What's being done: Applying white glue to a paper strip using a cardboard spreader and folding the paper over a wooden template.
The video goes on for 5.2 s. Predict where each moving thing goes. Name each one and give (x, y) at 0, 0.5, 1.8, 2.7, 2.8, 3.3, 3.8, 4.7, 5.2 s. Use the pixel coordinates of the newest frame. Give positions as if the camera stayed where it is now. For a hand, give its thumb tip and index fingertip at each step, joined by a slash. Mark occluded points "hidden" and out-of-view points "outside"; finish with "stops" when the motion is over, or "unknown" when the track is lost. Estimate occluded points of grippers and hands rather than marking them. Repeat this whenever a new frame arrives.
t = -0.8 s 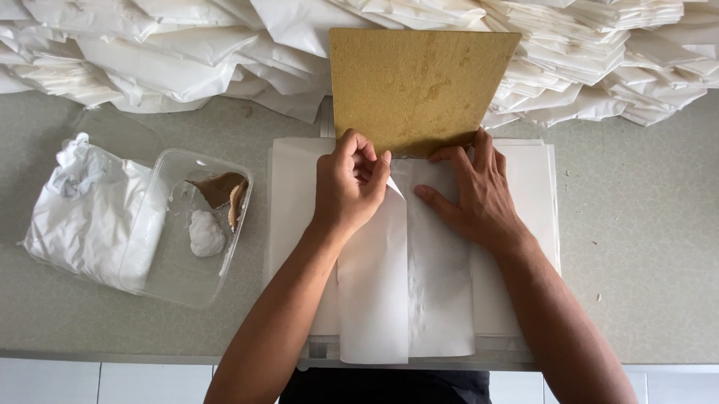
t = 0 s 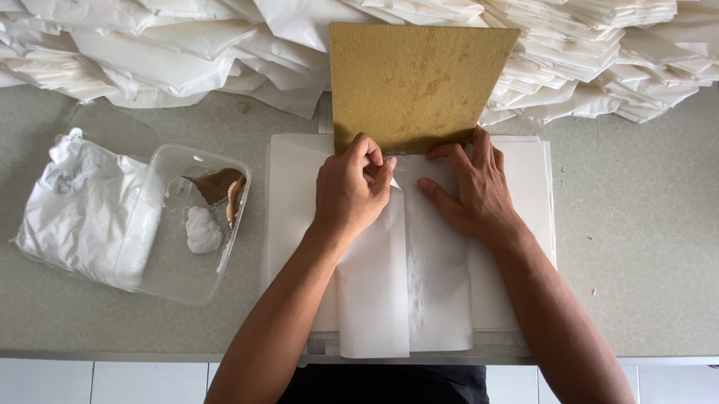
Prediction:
folded white paper sheet: (403, 257) (404, 256) (403, 255) (402, 249) (403, 251) (404, 253) (411, 243) stops
left hand: (391, 162)/(379, 165) (384, 162)/(376, 165) (382, 220)/(400, 195) (433, 372)/(421, 333) (417, 323)/(417, 283) (382, 218)/(391, 180) (363, 222)/(347, 189) (347, 194)/(335, 184) (335, 193)/(328, 192)
right hand: (420, 181)/(435, 159) (434, 170)/(435, 159) (430, 175)/(435, 158) (432, 176)/(437, 156) (432, 176)/(436, 155) (428, 173)/(437, 157) (432, 164)/(443, 157) (439, 161)/(449, 155) (439, 159)/(449, 155)

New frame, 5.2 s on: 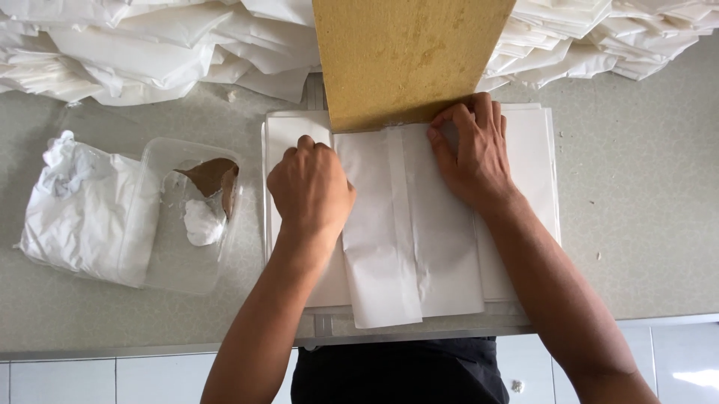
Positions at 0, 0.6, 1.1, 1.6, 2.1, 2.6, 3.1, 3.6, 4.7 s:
left hand: (330, 176)/(323, 176) (327, 185)/(319, 184) (325, 180)/(322, 179) (331, 181)/(325, 181) (336, 161)/(327, 162) (346, 166)/(341, 168) (329, 145)/(328, 147) (330, 139)/(331, 150) (335, 147)/(341, 146)

